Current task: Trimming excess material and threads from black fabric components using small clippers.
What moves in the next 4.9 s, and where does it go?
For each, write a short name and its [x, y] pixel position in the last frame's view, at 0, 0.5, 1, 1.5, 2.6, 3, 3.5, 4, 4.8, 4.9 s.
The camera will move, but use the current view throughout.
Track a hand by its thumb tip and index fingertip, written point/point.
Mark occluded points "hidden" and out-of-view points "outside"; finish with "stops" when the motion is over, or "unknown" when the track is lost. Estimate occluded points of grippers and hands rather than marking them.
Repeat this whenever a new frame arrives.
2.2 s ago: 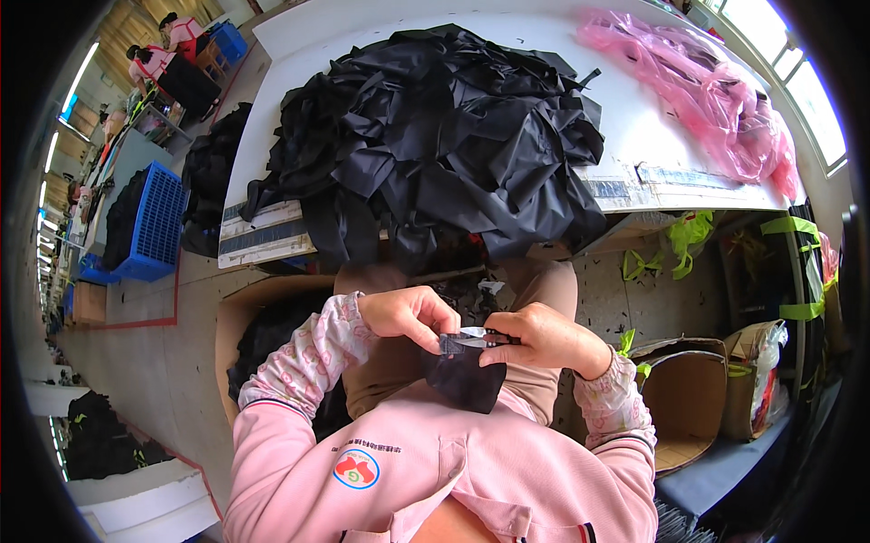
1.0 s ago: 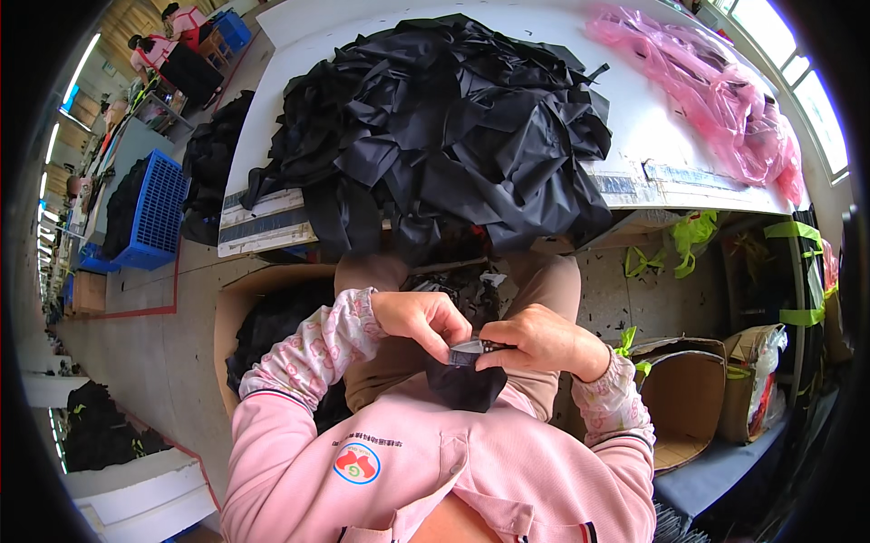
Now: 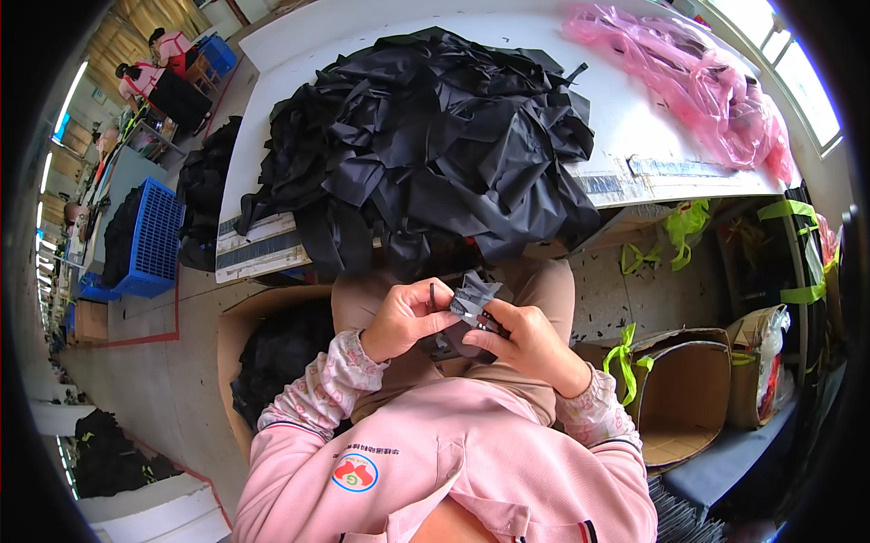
small metal thread clippers: [481, 320] [483, 321] [509, 283] [467, 288] [514, 329] [514, 330] [511, 323] [508, 315] [513, 313] [515, 312]
black fabric piece: [468, 322] [467, 330] [395, 322] hidden hidden hidden hidden hidden hidden hidden
black fabric piece: hidden hidden hidden hidden hidden hidden hidden [395, 151] [315, 11] outside
heap of black fabric pieces: [420, 152] [420, 152] [420, 152] [420, 152] [441, 137] [439, 140] [427, 120] [425, 146] stops
left hand: [456, 321]/[458, 314] [456, 319]/[458, 314] [344, 337]/[342, 333] [321, 370]/[313, 364] [439, 108]/[433, 69] [418, 80]/[422, 67] [360, 100]/[365, 69] [394, 135]/[391, 126] outside/[223, 5] [178, 16]/[182, 12]
right hand: [469, 341]/[492, 327] [473, 338]/[497, 326] [497, 295]/[513, 284] [461, 296]/[470, 287] [515, 332]/[518, 322] [513, 329]/[517, 322] [510, 324]/[513, 316] [507, 320]/[512, 312] stops

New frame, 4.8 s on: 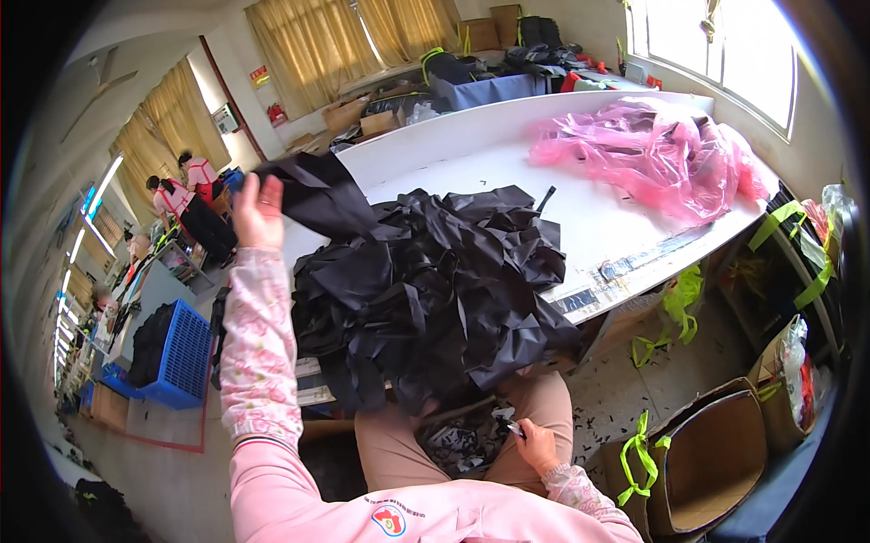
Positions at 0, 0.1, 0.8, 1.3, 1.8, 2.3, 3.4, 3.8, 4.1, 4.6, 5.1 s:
small metal thread clippers: [518, 430] [519, 430] [503, 441] [509, 416] [514, 392] [500, 414] [485, 434] [478, 443] [484, 438] [485, 430] [486, 419]
black fabric piece: [319, 194] [290, 178] [420, 442] [451, 467] [440, 417] [449, 432] [447, 456] [448, 456] [444, 465] [454, 465] [453, 468]
left hand: [250, 178]/[250, 182] [218, 190]/[220, 187] [444, 472]/[457, 447] [438, 464]/[444, 424] [423, 422]/[421, 419] [439, 438]/[448, 426] [442, 446]/[441, 432] [441, 443]/[438, 435] [437, 442]/[443, 439] [450, 454]/[453, 442] [450, 458]/[452, 453]
right hand: [517, 434]/[520, 426] [518, 433]/[521, 426] [474, 442]/[475, 440] [469, 472]/[456, 463] [496, 401]/[495, 384] [476, 430]/[477, 409] [455, 446]/[460, 433] [458, 446]/[462, 439] [459, 449]/[467, 446] [462, 443]/[471, 442] [460, 442]/[460, 430]

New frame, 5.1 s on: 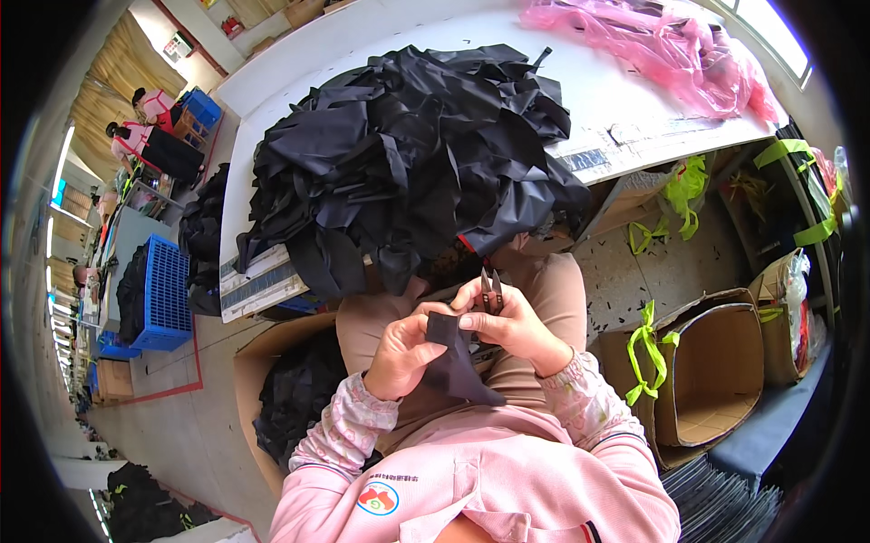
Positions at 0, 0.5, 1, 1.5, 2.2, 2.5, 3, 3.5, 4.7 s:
small metal thread clippers: [492, 292] [467, 309] [455, 333] [463, 332] [469, 332] [475, 334] [474, 344] [483, 352] [474, 374]
black fabric piece: [454, 361] [444, 336] [442, 329] [445, 330] [449, 338] [459, 347] [466, 367] [453, 376] [441, 399]
left hand: [450, 347]/[451, 340] [431, 329]/[429, 320] [436, 333]/[432, 323] [443, 336]/[438, 326] [447, 344]/[446, 332] [444, 349]/[448, 338] [451, 365]/[454, 357] [443, 370]/[446, 363] [441, 397]/[444, 395]
right hand: [461, 325]/[459, 308] [461, 330]/[468, 321] [442, 348]/[457, 342] [448, 346]/[463, 341] [456, 347]/[472, 345] [467, 350]/[488, 348] [472, 366]/[494, 349] [483, 372]/[497, 359] [478, 395]/[487, 375]

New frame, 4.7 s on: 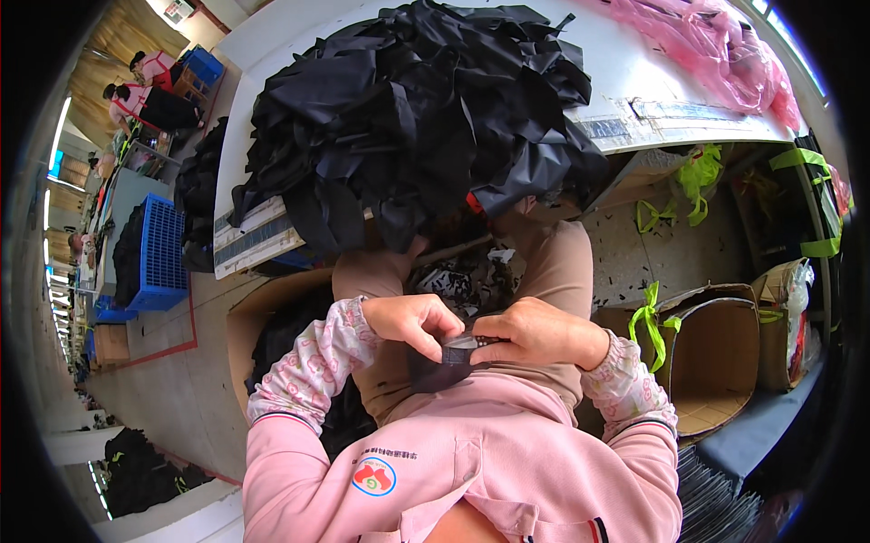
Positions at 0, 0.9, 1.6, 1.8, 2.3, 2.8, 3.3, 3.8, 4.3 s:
small metal thread clippers: [477, 342] [486, 306] [487, 298] [500, 279] [479, 281] [507, 305] [500, 309] [515, 288] [539, 256]
black fabric piece: [440, 367] [460, 324] [436, 313] [398, 328] hidden hidden hidden hidden hidden
black fabric piece: hidden hidden hidden hidden hidden [419, 152] [461, 131] [411, 158] [481, 253]
black fabric piece: hidden hidden hidden hidden hidden hidden hidden [426, 374] [476, 339]
left hand: [440, 364]/[443, 362] [455, 308]/[462, 300] [415, 303]/[410, 298] [341, 335]/[337, 333] [348, 308]/[342, 300] [402, 135]/[406, 130] [404, 120]/[406, 114] [358, 207]/[375, 188] [447, 261]/[448, 244]
right hand: [480, 365]/[490, 344] [476, 329]/[497, 312] [479, 319]/[501, 304] [490, 299]/[506, 281] [469, 287]/[480, 278] [495, 311]/[504, 306] [490, 316]/[500, 310] [539, 265]/[537, 227] [499, 262]/[506, 237]

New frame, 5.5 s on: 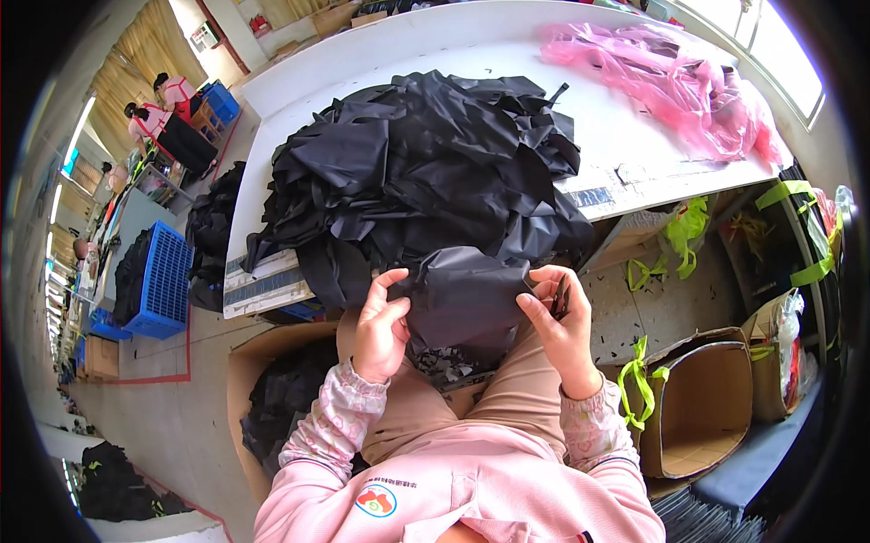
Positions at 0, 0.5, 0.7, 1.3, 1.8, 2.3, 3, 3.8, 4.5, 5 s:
small metal thread clippers: [561, 299] [564, 308] [576, 316] [496, 331] [495, 334] [494, 332] [525, 304] [462, 346] [469, 345] [473, 345]
black fabric piece: [462, 295] [467, 320] [470, 318] [459, 344] [468, 363] [467, 354] [465, 364] [452, 323] [455, 324] [460, 335]
left hand: [408, 303]/[409, 270] [435, 328]/[430, 297] [429, 324]/[423, 301] [441, 334]/[440, 321] [447, 336]/[453, 323] [457, 359]/[458, 345] [452, 357]/[452, 349] [438, 339]/[435, 327] [448, 348]/[447, 339] [451, 352]/[452, 343]
right hand: [522, 299]/[535, 278] [529, 310]/[538, 297] [544, 305]/[555, 291] [469, 334]/[475, 324] [463, 340]/[473, 341] [468, 335]/[476, 333] [484, 320]/[495, 294] [459, 359]/[459, 372] [454, 357]/[466, 354] [458, 357]/[478, 358]

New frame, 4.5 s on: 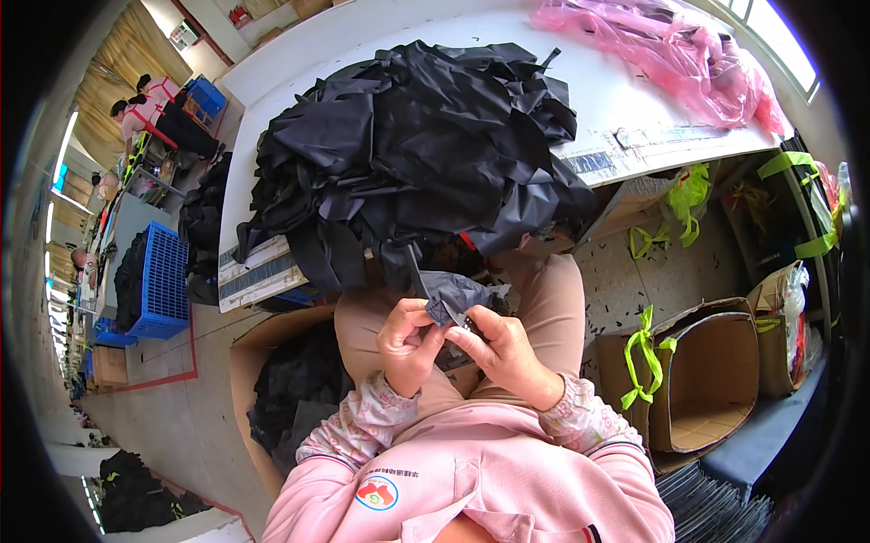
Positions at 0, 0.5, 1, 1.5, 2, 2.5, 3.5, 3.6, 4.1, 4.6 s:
small metal thread clippers: [468, 323] [472, 322] [485, 325] [481, 333] [490, 333] [489, 354] [473, 377] [473, 375] [477, 339] [481, 334]
black fabric piece: [451, 301] [458, 313] [466, 334] [473, 351] [475, 357] [463, 384] [460, 399] [460, 399] [460, 339] [463, 335]
left hand: [446, 327]/[444, 317] [449, 331]/[449, 321] [449, 341]/[453, 331] [456, 355]/[458, 346] [455, 364]/[460, 355] [440, 377]/[447, 374] [444, 394]/[445, 394] [445, 395]/[446, 394] [448, 335]/[454, 327] [453, 336]/[458, 329]
right hand: [452, 337]/[465, 332] [457, 336]/[478, 336] [474, 347]/[503, 336] [476, 354]/[503, 336] [487, 352]/[510, 339] [489, 378]/[505, 356] [479, 396]/[493, 374] [479, 395]/[494, 373] [469, 359]/[491, 341] [471, 355]/[493, 338]

